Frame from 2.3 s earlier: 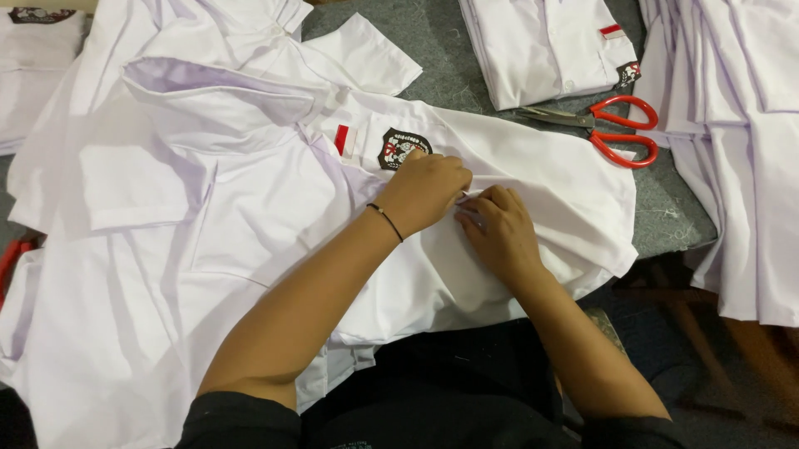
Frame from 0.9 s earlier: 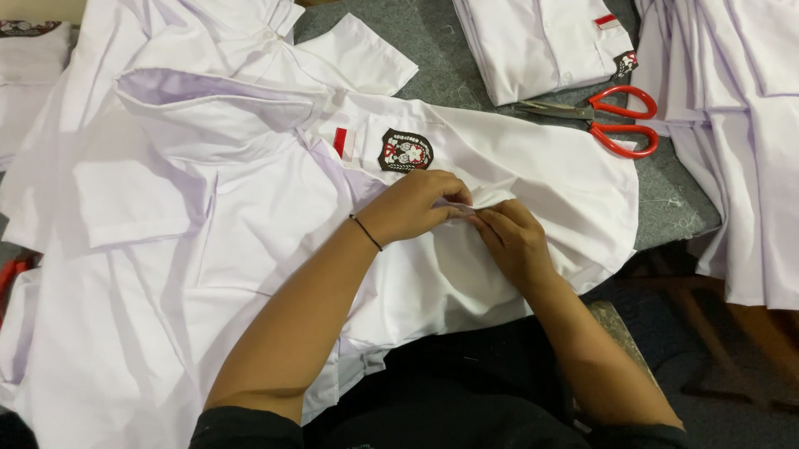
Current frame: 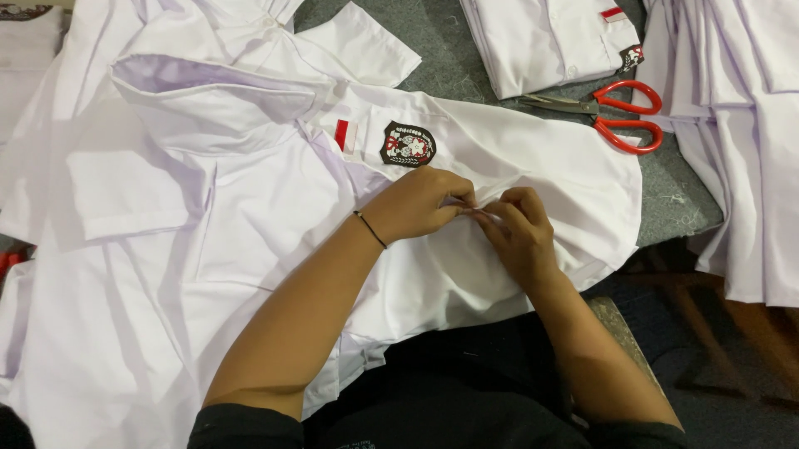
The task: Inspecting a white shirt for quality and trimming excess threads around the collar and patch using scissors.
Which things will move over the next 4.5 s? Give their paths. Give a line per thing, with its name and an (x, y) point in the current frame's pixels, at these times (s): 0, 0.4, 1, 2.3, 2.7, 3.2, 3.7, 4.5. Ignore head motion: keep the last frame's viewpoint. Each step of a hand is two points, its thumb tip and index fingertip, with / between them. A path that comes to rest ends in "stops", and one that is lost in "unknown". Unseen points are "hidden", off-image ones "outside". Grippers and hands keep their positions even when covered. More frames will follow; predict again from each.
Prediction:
white short-sleeved shirt with badge patch: (368, 193) (368, 193) (372, 194) (368, 196) (370, 191) (376, 196) (387, 200) (390, 201)
left hand: (463, 210)/(470, 209) (462, 210)/(471, 213) (466, 212)/(477, 201) (469, 211)/(470, 206) (465, 217)/(468, 205) (483, 225)/(491, 207) (524, 237)/(538, 221) (556, 225)/(547, 223)
right hand: (479, 211)/(491, 208) (475, 210)/(481, 210) (482, 206)/(484, 212) (483, 204)/(484, 206) (539, 237)/(540, 218) (579, 229)/(579, 225) (605, 230)/(610, 222) (555, 254)/(568, 239)

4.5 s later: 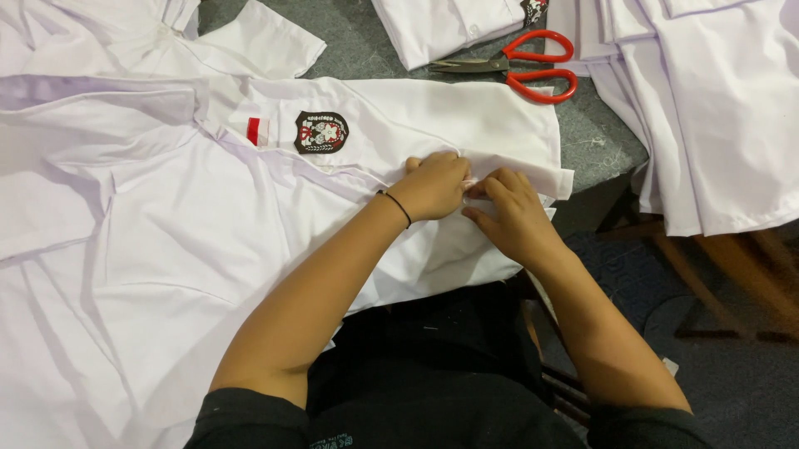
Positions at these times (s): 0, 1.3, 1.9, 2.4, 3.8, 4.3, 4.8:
white short-sleeved shirt with badge patch: (295, 185) (296, 190) (296, 194) (293, 199) (288, 195) (292, 195) (280, 198)
left hand: (468, 185)/(462, 185) (469, 192)/(468, 185) (468, 199)/(462, 194) (463, 202)/(457, 199) (456, 192)/(456, 187) (271, 256)/(268, 237) (273, 329)/(268, 318)
right hand: (466, 213)/(474, 196) (467, 198)/(471, 196) (465, 194)/(470, 190) (461, 196)/(470, 198) (457, 183)/(461, 194) (461, 94)/(462, 96) (431, 92)/(435, 88)

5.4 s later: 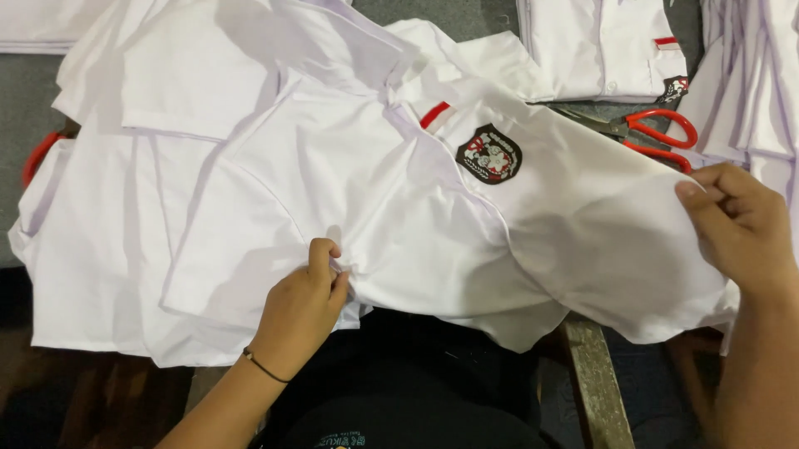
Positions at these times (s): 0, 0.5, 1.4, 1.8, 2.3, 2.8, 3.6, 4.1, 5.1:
white short-sleeved shirt with badge patch: (424, 206) (456, 248) (453, 234) (448, 213) (448, 209) (442, 208) (432, 205) (427, 200) (428, 201)
left hand: (342, 278)/(333, 261) (320, 295)/(330, 270) (407, 44)/(381, 58) (424, 42)/(418, 38) (371, 77)/(389, 20) (396, 67)/(409, 60) (336, 26)/(342, 38) (338, 31)/(337, 41) (353, 52)/(357, 42)
right hand: (686, 184)/(688, 200) (674, 308)/(675, 324) (465, 60)/(462, 76) (469, 60)/(467, 33) (462, 80)/(459, 76) (457, 91)/(456, 100) (463, 87)/(470, 119) (455, 80)/(478, 111) (409, 113)/(415, 93)

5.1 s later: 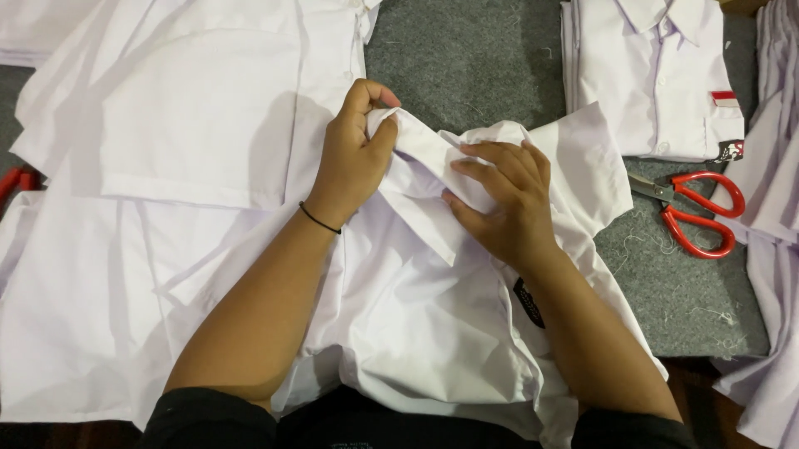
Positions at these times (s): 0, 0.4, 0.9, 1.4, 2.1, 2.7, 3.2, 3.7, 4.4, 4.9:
left hand: (388, 120)/(394, 108) (409, 128)/(400, 110) (411, 137)/(414, 114) (433, 152)/(436, 131) (448, 152)/(449, 151) (453, 160)/(470, 163) (440, 172)/(446, 189) (484, 201)/(490, 179) (448, 152)/(469, 152) (460, 170)/(474, 184)
right hand: (447, 188)/(458, 172) (478, 167)/(475, 160) (477, 175)/(475, 145) (464, 169)/(456, 169) (500, 159)/(501, 164) (526, 151)/(513, 172) (523, 173)/(536, 209) (515, 156)/(499, 163) (504, 164)/(493, 154) (501, 175)/(500, 189)

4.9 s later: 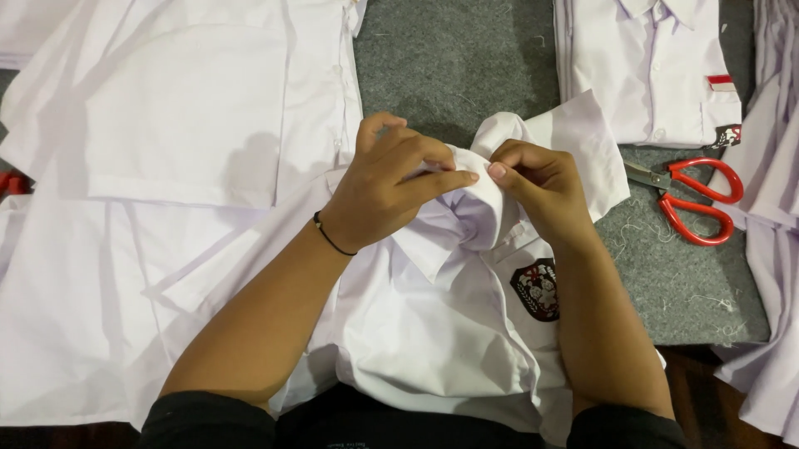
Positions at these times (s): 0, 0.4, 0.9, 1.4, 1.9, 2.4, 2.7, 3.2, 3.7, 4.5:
left hand: (450, 163)/(465, 178) (447, 158)/(461, 174) (446, 183)/(441, 142) (422, 154)/(428, 147) (419, 140)/(434, 139) (443, 157)/(443, 162) (448, 163)/(457, 152) (456, 170)/(448, 185) (457, 171)/(447, 198) (429, 158)/(439, 121)
right hand: (495, 168)/(493, 182) (511, 148)/(507, 183) (580, 110)/(565, 160) (611, 112)/(570, 132) (521, 136)/(523, 126) (493, 148)/(495, 134) (501, 156)/(486, 155) (509, 182)/(501, 179) (519, 160)/(517, 181) (520, 128)/(525, 117)

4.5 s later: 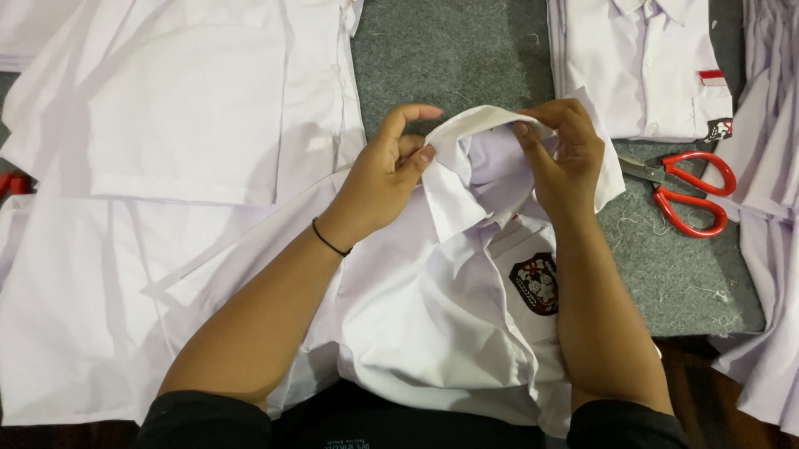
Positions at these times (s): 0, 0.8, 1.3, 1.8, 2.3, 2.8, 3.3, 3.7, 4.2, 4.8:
white short-sleeved shirt with badge patch: (467, 294) (468, 293) (468, 296) (465, 295) (462, 295) (460, 297) (460, 299) (460, 301) (457, 312) (466, 304)
left hand: (428, 152)/(437, 115) (463, 179)/(444, 100) (446, 168)/(427, 85) (411, 147)/(428, 69) (371, 151)/(394, 151) (366, 141)/(392, 151) (392, 150)/(399, 171) (392, 138)/(391, 158) (395, 143)/(397, 128) (387, 129)/(397, 122)
right hand: (515, 122)/(520, 111) (522, 117)/(524, 122) (522, 120)/(528, 113) (445, 179)/(466, 188) (438, 199)/(451, 210) (443, 201)/(458, 213) (414, 207)/(451, 202) (478, 167)/(477, 172) (469, 146)/(485, 132) (508, 139)/(500, 134)

